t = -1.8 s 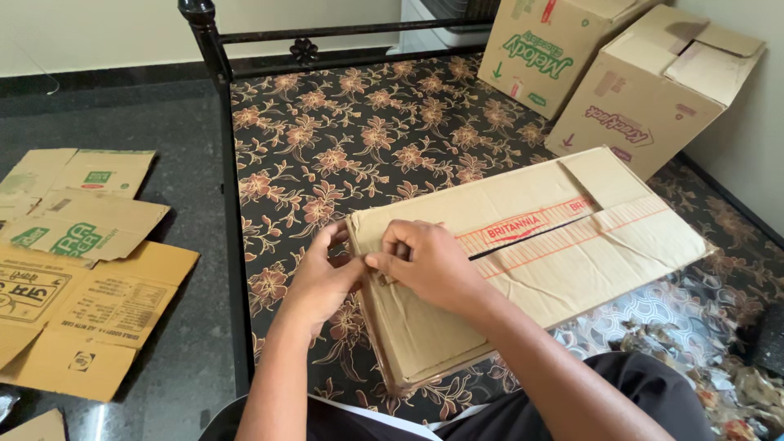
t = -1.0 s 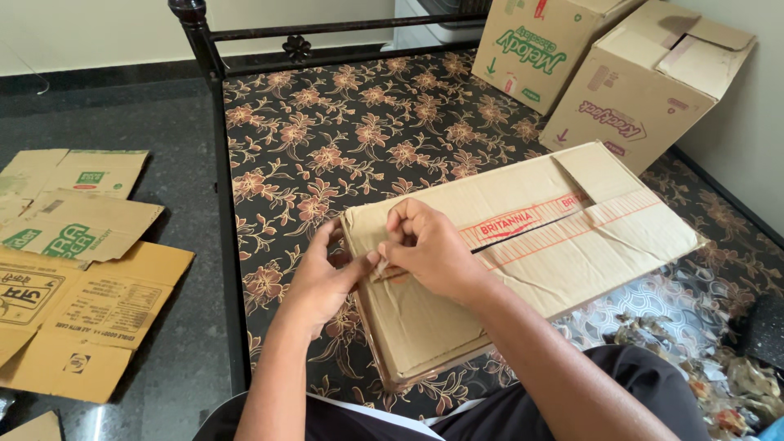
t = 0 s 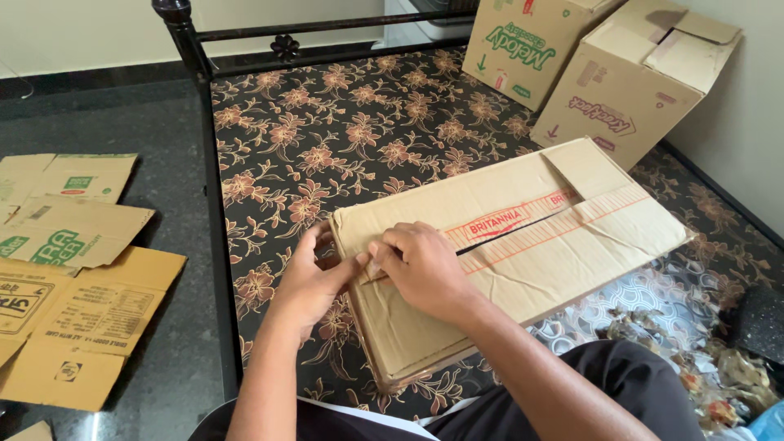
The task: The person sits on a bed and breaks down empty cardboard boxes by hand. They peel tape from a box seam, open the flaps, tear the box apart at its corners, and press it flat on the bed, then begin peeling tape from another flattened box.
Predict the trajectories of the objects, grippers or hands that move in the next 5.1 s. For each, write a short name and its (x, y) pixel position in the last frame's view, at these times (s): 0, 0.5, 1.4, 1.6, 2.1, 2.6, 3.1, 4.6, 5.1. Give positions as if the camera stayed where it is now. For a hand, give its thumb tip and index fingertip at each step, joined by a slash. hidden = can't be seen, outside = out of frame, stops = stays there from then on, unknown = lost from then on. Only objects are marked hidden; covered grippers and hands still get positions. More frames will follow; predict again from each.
long brown cardboard box with orange stripes: (505, 255) (504, 255) (509, 255) (517, 255) (497, 257) (450, 267) (444, 268) stops
clear tape strip with red Britannia lettering: (489, 225) (491, 223) (503, 216) (505, 214) (480, 220) (447, 229) (456, 225) (439, 236) (450, 243)
left hand: (365, 257)/(336, 224) (366, 257)/(336, 223) (395, 244)/(396, 209) (394, 241)/(394, 204) (374, 236)/(387, 211) (320, 242)/(328, 214) (340, 232)/(362, 207) (410, 193)/(393, 183) (401, 194)/(390, 186)
right hand: (375, 247)/(385, 260) (418, 214)/(407, 231) (449, 205)/(437, 221) (477, 195)/(457, 214) (565, 157)/(554, 179) (361, 258)/(360, 252) (396, 218)/(391, 239) (460, 222)/(459, 244) (505, 240)/(501, 264)

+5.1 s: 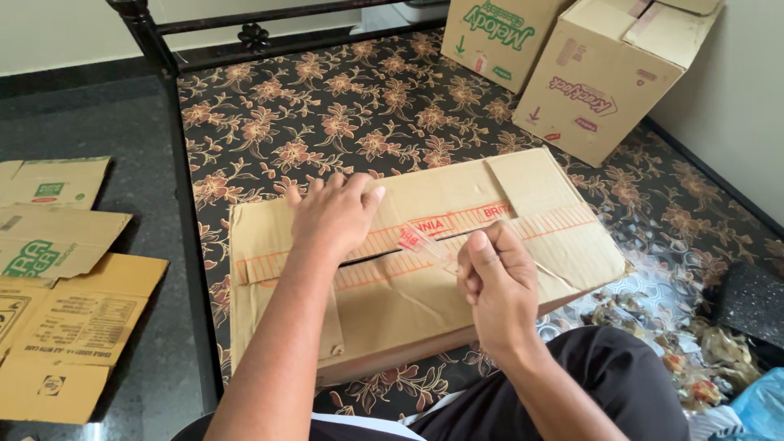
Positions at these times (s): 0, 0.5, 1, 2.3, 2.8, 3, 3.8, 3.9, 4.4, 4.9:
long brown cardboard box with orange stripes: (423, 267) (420, 269) (417, 272) (412, 278) (409, 277) (409, 282) (417, 271) (424, 269) (424, 271) (442, 279)
clear tape strip with red Britannia lettering: (425, 240) (453, 245) (483, 253) (593, 280) (633, 290) (651, 270) (579, 224) (579, 224) (608, 239) (637, 254)
left hand: (376, 189)/(366, 181) (375, 187)/(364, 180) (374, 185)/(364, 182) (367, 186)/(364, 185) (362, 186)/(360, 187) (373, 191)/(375, 183) (506, 222)/(515, 190) (503, 217)/(518, 190) (510, 227)/(515, 187) (543, 234)/(518, 183)
right hand: (480, 234)/(477, 260) (546, 248)/(535, 274) (591, 261)/(576, 286) outside/(774, 358) outside outside (556, 224)/(616, 170) (517, 224)/(559, 184) (531, 218)/(533, 217) (573, 192)/(585, 209)

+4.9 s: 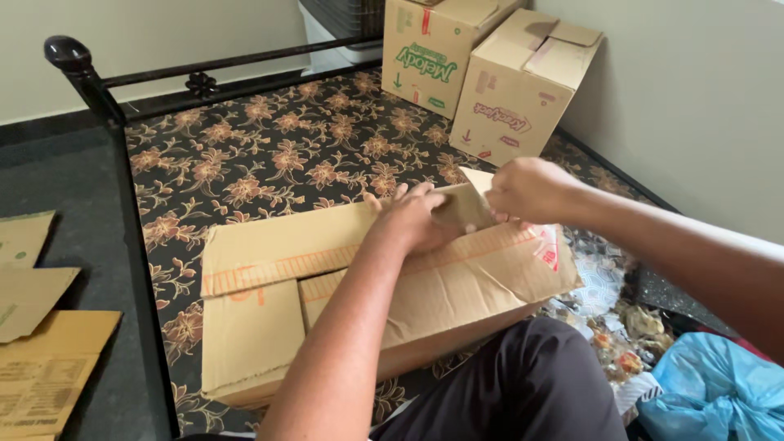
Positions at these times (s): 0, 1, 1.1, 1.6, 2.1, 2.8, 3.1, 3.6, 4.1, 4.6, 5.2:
long brown cardboard box with orange stripes: (386, 288) (367, 287) stops
clear tape strip with red Britannia lettering: (545, 245) (431, 301) (430, 308) (385, 296) (403, 282) hidden hidden hidden (565, 367) (657, 348) hidden
left hand: (471, 238)/(448, 196) (411, 261)/(436, 234) (415, 258)/(452, 247) (364, 246)/(419, 271) (417, 261)/(431, 250) (344, 281)/(409, 224) (314, 281)/(364, 212) (479, 323)/(485, 300) (521, 396)/(508, 360) (534, 416)/(520, 383) (496, 344)/(490, 346)
right hand: (493, 199)/(506, 213) (446, 308)/(438, 266) (448, 311)/(445, 252) (405, 290)/(403, 207) (483, 251)/(477, 219) (375, 325)/(384, 199) (358, 379)/(365, 241) (467, 326)/(464, 265) (554, 376)/(565, 366) (654, 355)/(659, 317) (568, 290)/(570, 274)

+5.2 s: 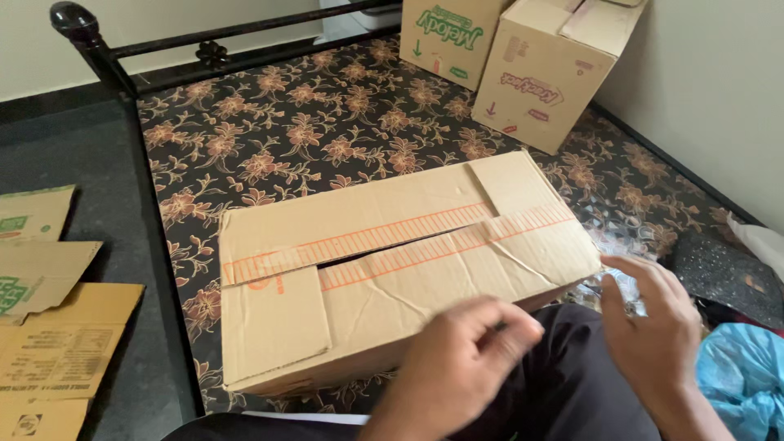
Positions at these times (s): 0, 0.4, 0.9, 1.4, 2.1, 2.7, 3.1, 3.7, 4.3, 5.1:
long brown cardboard box with orange stripes: (404, 269) (407, 260) (417, 248) (420, 246) (417, 248) (417, 247) (418, 245) (414, 250) (425, 249) (418, 252)
left hand: (529, 336)/(520, 337) (344, 301)/(252, 240) (342, 268)/(273, 211) (339, 251)/(244, 206) (296, 251)/(202, 204) (296, 250)/(239, 218) (318, 217)/(227, 196) (240, 195)/(195, 197) (162, 252)/(190, 264) (253, 236)/(237, 191)
right hand: (603, 278)/(607, 261) (397, 296)/(396, 248) (370, 235)/(355, 182) (366, 228)/(359, 179) (360, 210)/(364, 173) (359, 213)/(365, 175) (358, 207)/(366, 171) (358, 202)/(369, 176) (367, 242)/(366, 195) (379, 217)/(388, 209)

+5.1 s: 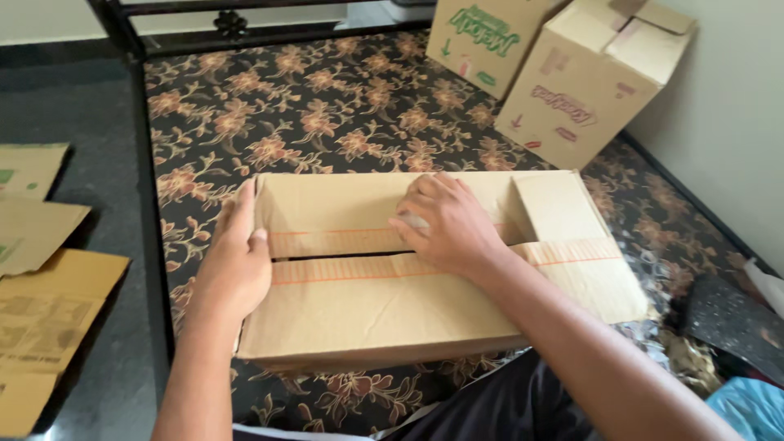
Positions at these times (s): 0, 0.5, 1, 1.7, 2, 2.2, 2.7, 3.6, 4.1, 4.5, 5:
long brown cardboard box with orange stripes: (435, 269) (428, 270) (434, 276) (423, 279) (430, 273) (429, 270) (427, 268) (409, 269) (417, 251) (405, 253) (407, 255)
left hand: (258, 229)/(245, 178) (264, 219)/(251, 180) (262, 217)/(248, 179) (271, 223)/(238, 177) (311, 248)/(236, 186) (310, 250)/(236, 182) (303, 246)/(236, 186) (365, 206)/(364, 183) (380, 187)/(364, 117) (371, 177)/(344, 177) (328, 122)/(338, 124)
right hand: (396, 225)/(405, 217) (470, 273)/(493, 254) (492, 297)/(547, 267) (451, 412)/(472, 329) (498, 306)/(510, 253) (509, 273)/(554, 214) (573, 240)/(589, 218) (555, 225)/(576, 212) (554, 226)/(578, 213) stops

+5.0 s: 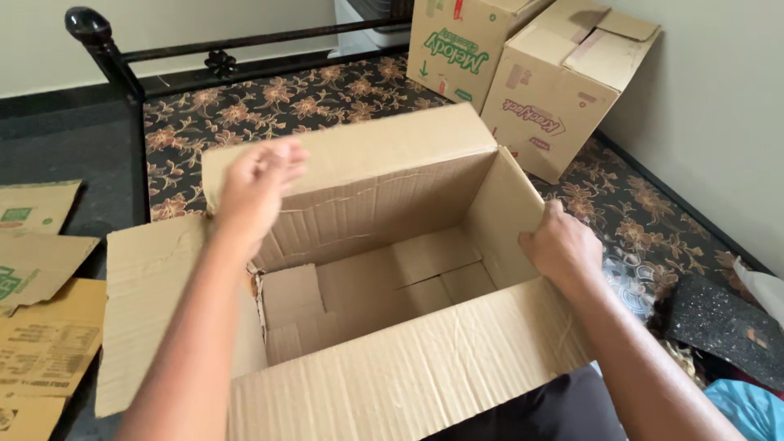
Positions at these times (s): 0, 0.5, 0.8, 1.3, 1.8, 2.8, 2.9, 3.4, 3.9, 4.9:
long brown cardboard box with orange stripes: (386, 269) (379, 270) (381, 268) (385, 273) (374, 272) (379, 261) (380, 261) (384, 229) (387, 226) (380, 221)
left hand: (288, 149)/(301, 150) (220, 228)/(199, 211) (231, 236)/(194, 213) (233, 266)/(207, 258) (294, 389)/(260, 287) (296, 380)/(264, 279) (296, 354)/(227, 246) (266, 299)/(194, 247) (265, 302)/(234, 245) (274, 294)/(226, 244)
right hand: (523, 237)/(554, 218) (527, 232)/(559, 215) (531, 232)/(558, 215) (538, 236)/(560, 228) (533, 230)/(550, 223) (537, 237)/(557, 233) (538, 241)/(557, 237) (544, 247)/(554, 256) (540, 247)/(562, 259) (527, 254)/(529, 256)

